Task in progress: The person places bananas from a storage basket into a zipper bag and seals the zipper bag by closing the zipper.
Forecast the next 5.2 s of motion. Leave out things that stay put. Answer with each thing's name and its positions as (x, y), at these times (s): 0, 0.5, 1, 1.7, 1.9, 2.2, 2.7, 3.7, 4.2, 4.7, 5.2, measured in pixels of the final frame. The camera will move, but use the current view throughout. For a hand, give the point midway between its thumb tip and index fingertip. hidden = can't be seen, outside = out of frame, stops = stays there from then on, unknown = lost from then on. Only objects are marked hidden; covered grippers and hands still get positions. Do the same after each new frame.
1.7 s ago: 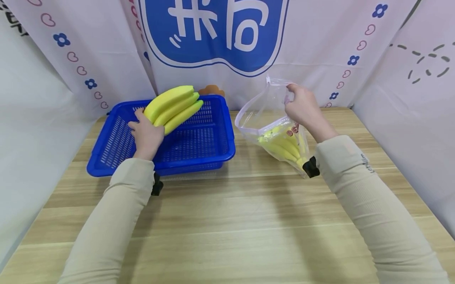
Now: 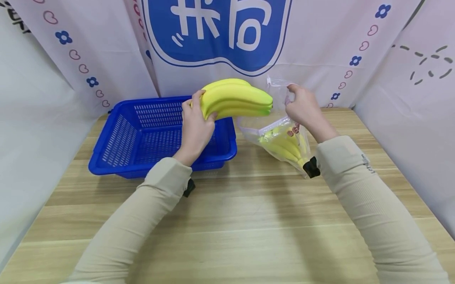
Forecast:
yellow banana bunch: (235, 98) (244, 102) (246, 102) (251, 102) (253, 102) (255, 104) (257, 106) (265, 104) stops
left hand: (205, 102) (215, 103) (225, 101) (233, 103) (234, 102) (229, 102) (236, 106) (252, 110) (253, 104) (253, 100) (253, 105)

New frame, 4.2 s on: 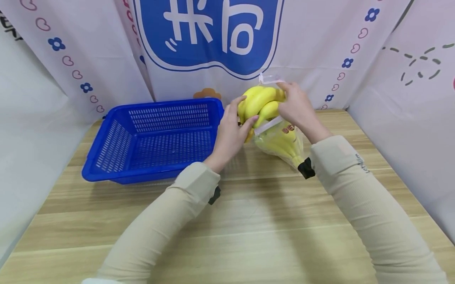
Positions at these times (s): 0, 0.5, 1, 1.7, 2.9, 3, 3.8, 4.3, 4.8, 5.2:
yellow banana bunch: (260, 106) (259, 104) (260, 106) (263, 126) (260, 125) (259, 125) (254, 126) (253, 125) (251, 130) (251, 130)
yellow banana bunch: (280, 144) (279, 146) (277, 147) (285, 148) (280, 136) (280, 136) (280, 138) (280, 134) (278, 138) (279, 138)
clear zipper bag: (277, 132) (275, 131) (272, 132) (268, 129) (274, 123) (274, 122) (273, 117) (271, 115) (269, 122) (270, 122)
left hand: (247, 107) (246, 103) (247, 108) (233, 100) (227, 101) (227, 101) (220, 88) (215, 87) (215, 94) (218, 95)
right hand: (275, 93) (270, 97) (266, 95) (266, 96) (302, 101) (303, 100) (309, 94) (320, 80) (316, 89) (315, 87)

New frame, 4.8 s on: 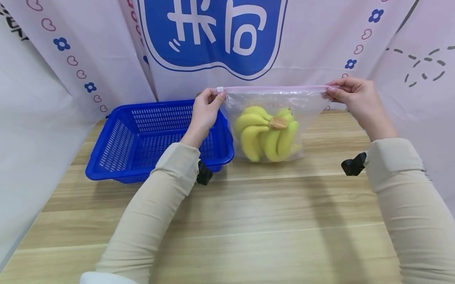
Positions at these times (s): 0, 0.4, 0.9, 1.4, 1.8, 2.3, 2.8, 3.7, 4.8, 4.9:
yellow banana bunch: (281, 139) (281, 139) (281, 137) (280, 143) (276, 146) (273, 145) (273, 144) (272, 146) (276, 143) (276, 143)
left hand: (218, 94) (221, 96) (223, 96) (225, 96) (226, 98) (227, 100) (223, 96) (222, 97) (233, 96) (234, 95)
right hand: (319, 90) (318, 88) (309, 73) (247, 82) (232, 92) (230, 95) (222, 95) (230, 98) (237, 97) (237, 97)

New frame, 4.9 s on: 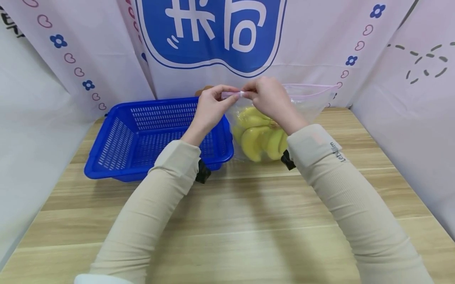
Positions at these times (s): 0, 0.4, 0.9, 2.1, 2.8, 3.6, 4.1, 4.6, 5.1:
right hand: (236, 94) (237, 95) (245, 96) (271, 92) (284, 90) (297, 89) (302, 90) (309, 90) (314, 90)

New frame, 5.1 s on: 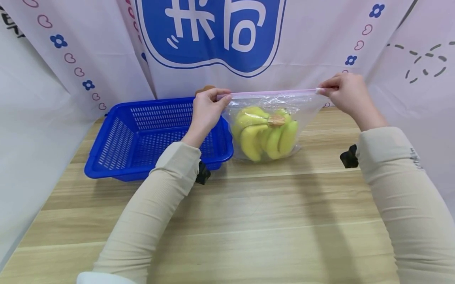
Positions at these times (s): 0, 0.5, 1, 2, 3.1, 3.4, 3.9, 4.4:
yellow banana bunch: (252, 130) (251, 130) (251, 130) (254, 127) (257, 122) (256, 121) (256, 122) (266, 126)
yellow banana bunch: (280, 136) (280, 136) (280, 135) (278, 137) (283, 135) (282, 132) (281, 130) (291, 130)
clear zipper bag: (271, 122) (271, 122) (270, 123) (272, 126) (276, 123) (273, 121) (273, 120) (280, 125)
left hand: (225, 94) (224, 94) (224, 95) (237, 108) (248, 121) (246, 123) (245, 124) (256, 130)
right hand: (313, 90) (316, 89) (321, 91) (311, 109) unknown

